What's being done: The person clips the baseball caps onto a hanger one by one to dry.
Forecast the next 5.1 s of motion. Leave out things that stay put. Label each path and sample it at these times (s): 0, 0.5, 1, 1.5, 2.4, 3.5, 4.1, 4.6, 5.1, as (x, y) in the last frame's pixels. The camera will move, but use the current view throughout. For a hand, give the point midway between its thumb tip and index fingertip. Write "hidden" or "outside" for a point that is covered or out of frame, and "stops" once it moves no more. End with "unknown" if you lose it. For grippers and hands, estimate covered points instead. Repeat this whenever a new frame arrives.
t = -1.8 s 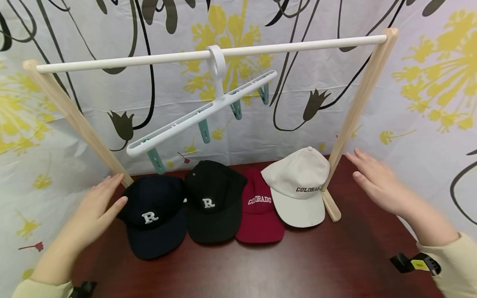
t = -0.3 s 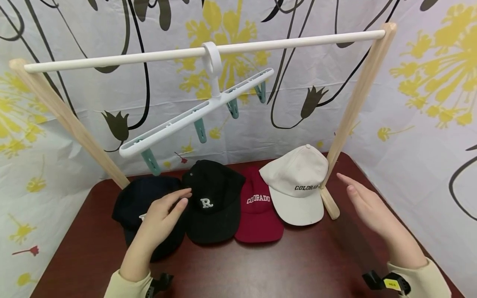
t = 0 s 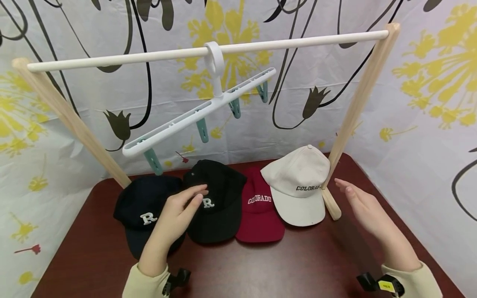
left hand: (209, 191) (234, 186) (257, 189) (267, 188) (277, 196) (277, 200) (279, 202) (281, 203) (283, 207)
right hand: (344, 184) (340, 189) (336, 190) (332, 192) (323, 194) (319, 196) (323, 195) stops

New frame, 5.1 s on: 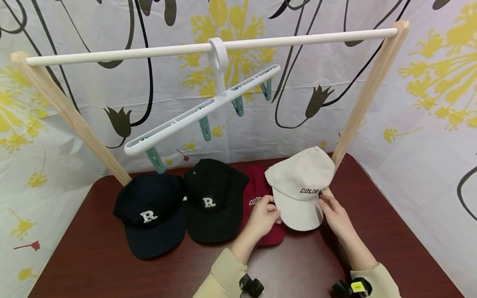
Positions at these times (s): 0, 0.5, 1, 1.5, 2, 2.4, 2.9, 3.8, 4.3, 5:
white Colorado baseball cap: (301, 186) (302, 186) (302, 185) (300, 185) (299, 184) (298, 184) (296, 185) (290, 180) (287, 177) (279, 170)
left hand: (284, 207) (283, 208) (282, 208) (279, 206) (276, 206) (273, 206) (270, 208) (267, 200) (264, 198) (255, 193)
right hand: (325, 197) (325, 197) (324, 198) (323, 198) (324, 198) (323, 197) (321, 197) (317, 193) (315, 189) (308, 180)

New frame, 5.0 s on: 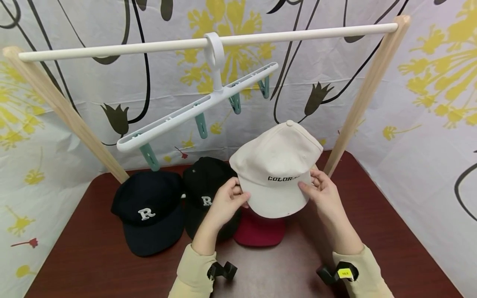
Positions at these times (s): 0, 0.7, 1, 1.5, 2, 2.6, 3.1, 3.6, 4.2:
white Colorado baseball cap: (277, 168) (267, 162) (266, 162) (266, 163) (266, 166) (271, 163) stops
left hand: (253, 190) (245, 184) (244, 185) (245, 185) (242, 184) (231, 163) (225, 148) (226, 138) (231, 126)
right hand: (306, 178) (299, 170) (297, 171) (298, 172) (300, 171) (304, 168) stops

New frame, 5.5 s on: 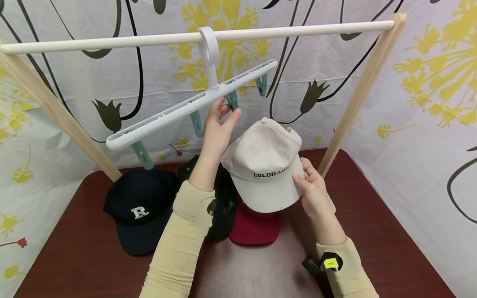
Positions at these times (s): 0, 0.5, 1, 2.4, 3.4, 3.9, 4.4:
left hand: (236, 102) (239, 101) (243, 100) (247, 106) stops

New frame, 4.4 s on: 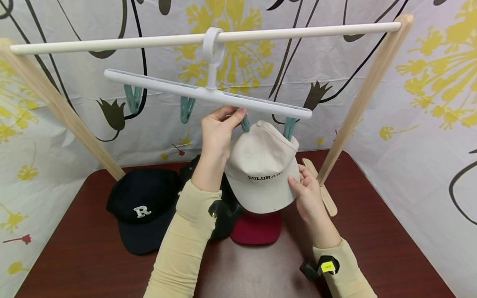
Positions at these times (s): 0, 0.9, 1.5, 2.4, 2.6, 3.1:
white Colorado baseball cap: (261, 166) (263, 164) (266, 159) (264, 157) stops

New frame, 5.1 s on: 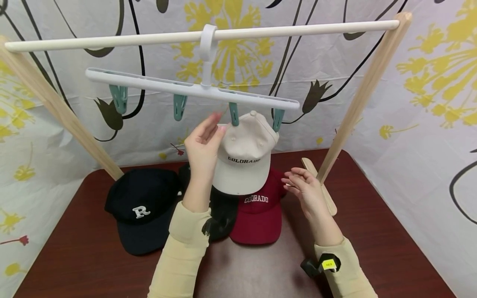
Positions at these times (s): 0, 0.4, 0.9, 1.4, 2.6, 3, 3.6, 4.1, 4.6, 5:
left hand: (225, 120) (219, 132) (220, 146) (231, 165) (248, 203) (247, 205) stops
right hand: (295, 172) (296, 173) (295, 174) (294, 176) (291, 192) (291, 199) (289, 200) (288, 200) (289, 199) (293, 198)

